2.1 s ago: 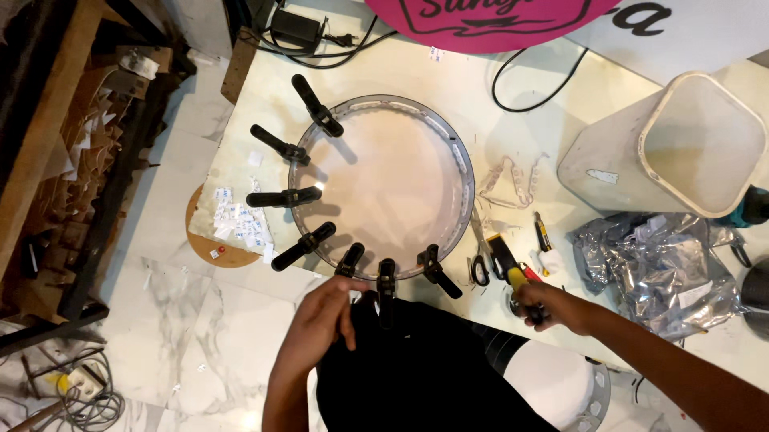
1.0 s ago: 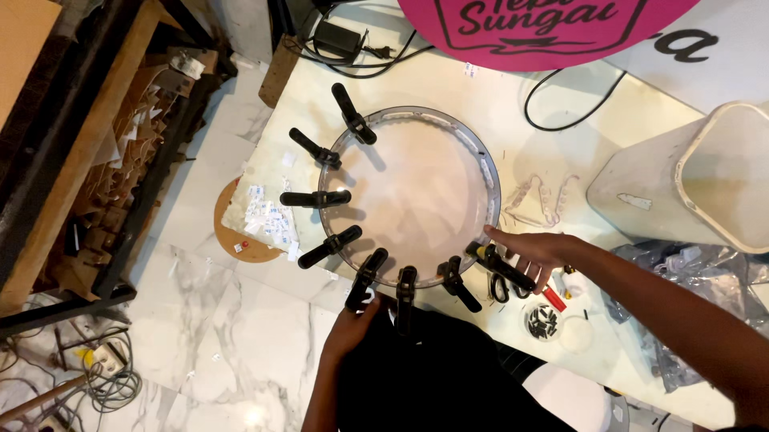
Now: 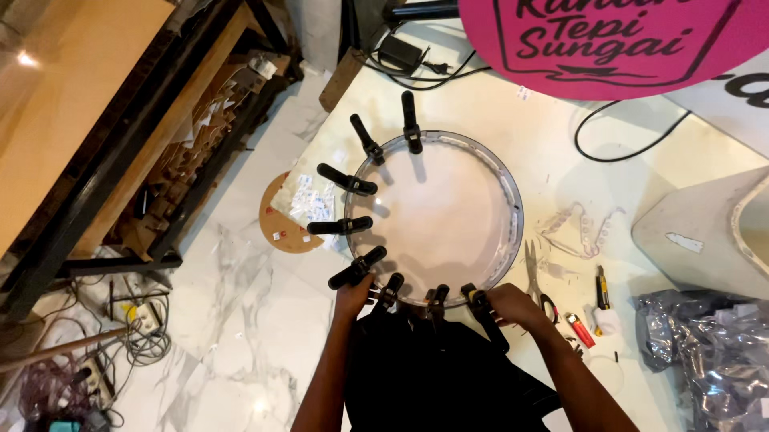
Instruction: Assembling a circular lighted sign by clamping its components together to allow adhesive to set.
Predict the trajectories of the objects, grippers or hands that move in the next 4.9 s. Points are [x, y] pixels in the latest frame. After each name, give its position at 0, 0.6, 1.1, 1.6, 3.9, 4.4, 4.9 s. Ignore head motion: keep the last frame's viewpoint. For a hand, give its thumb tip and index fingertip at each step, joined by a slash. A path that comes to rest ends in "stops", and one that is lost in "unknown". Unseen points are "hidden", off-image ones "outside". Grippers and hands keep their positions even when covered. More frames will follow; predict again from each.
black and yellow spring clamp: hidden hidden hidden hidden [726, 243] outside outside
black and yellow spring clamp: hidden hidden hidden hidden [726, 219] outside outside
right hand: [475, 289]/[483, 305] [496, 354]/[469, 284] [498, 336]/[473, 275] [502, 347]/[474, 267] [715, 249]/[720, 253] outside outside

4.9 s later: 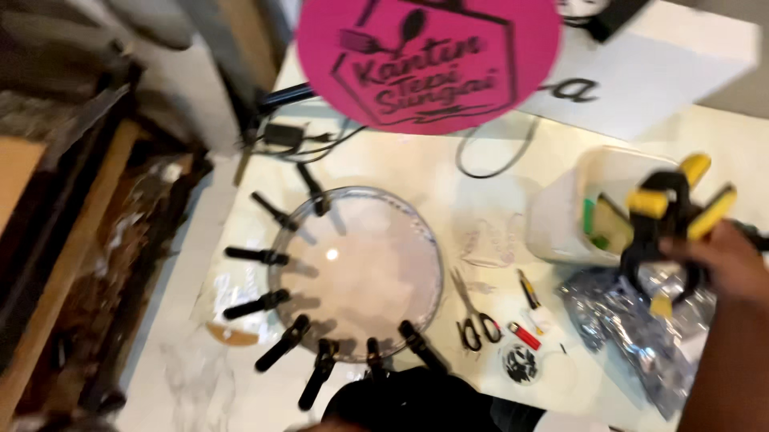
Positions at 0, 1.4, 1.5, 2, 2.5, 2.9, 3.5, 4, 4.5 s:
black and yellow spring clamp: [658, 250] [479, 426] [485, 424] [520, 409] [482, 346] [463, 329] [447, 318] stops
black and yellow spring clamp: [668, 204] [270, 424] [272, 425] [273, 416] [270, 421] outside outside outside outside
left hand: [380, 429]/[396, 415] [215, 386]/[251, 371] [216, 386]/[252, 372] [217, 380]/[251, 364] [214, 393]/[247, 374] [209, 422]/[243, 399] outside/[228, 421] [222, 410]/[258, 391] [227, 411]/[261, 393]
right hand: [660, 249]/[651, 221] outside outside outside [484, 365]/[492, 371] [452, 333]/[467, 343] [415, 293]/[455, 333] [410, 298]/[447, 328] [422, 302]/[450, 323]

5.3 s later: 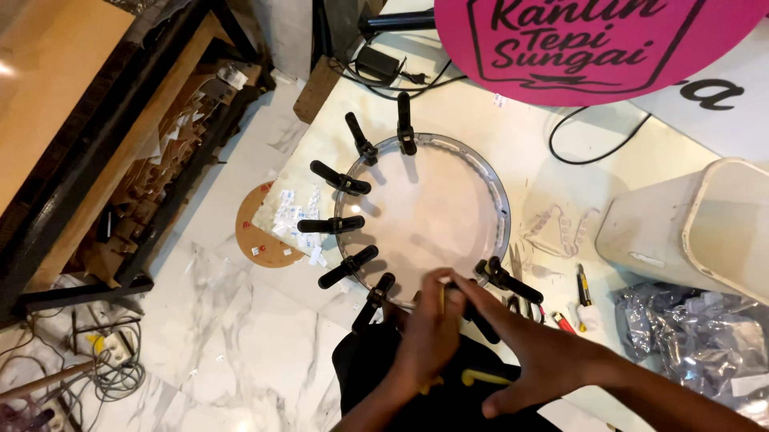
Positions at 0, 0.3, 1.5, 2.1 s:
black and yellow spring clamp: [454, 350] [479, 349] [553, 219] [537, 233]
left hand: [451, 294]/[450, 275] [488, 350]/[476, 282] [353, 279]/[366, 268] [277, 314]/[285, 308]
right hand: [491, 415]/[464, 279] [518, 417]/[487, 289] [576, 255]/[577, 236] [517, 228]/[545, 232]

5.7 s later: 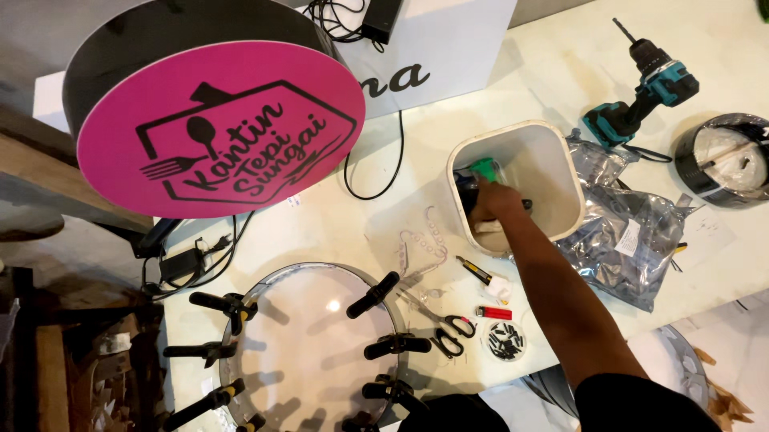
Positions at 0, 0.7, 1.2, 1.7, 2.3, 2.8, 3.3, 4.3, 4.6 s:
black spring clamp with orange tips: [473, 198] [488, 173] [468, 211] outside outside outside [298, 338] [316, 301] [313, 304]
dark gray spring clamp: hidden [517, 174] [470, 187] outside outside outside outside outside outside
right hand: [473, 221]/[485, 190] [495, 182]/[487, 163] [472, 220]/[470, 181] outside/[375, 412] outside outside [365, 317]/[337, 298] [352, 273]/[356, 264] [348, 272]/[344, 273]

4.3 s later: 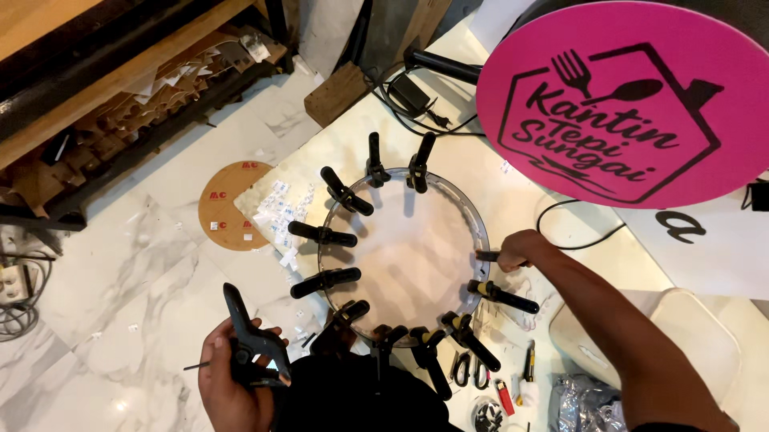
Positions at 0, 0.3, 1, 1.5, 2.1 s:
dark gray spring clamp: [252, 343] [255, 339] [303, 327] [376, 364] [403, 339]
left hand: [220, 338]/[236, 323] [223, 335]/[238, 320] [307, 329]/[289, 307] [393, 387]/[401, 355] [384, 360]/[390, 342]
right hand: [516, 270]/[520, 268] [510, 264]/[507, 260] [474, 242]/[496, 234] [420, 335]/[350, 335] [446, 349]/[407, 303]

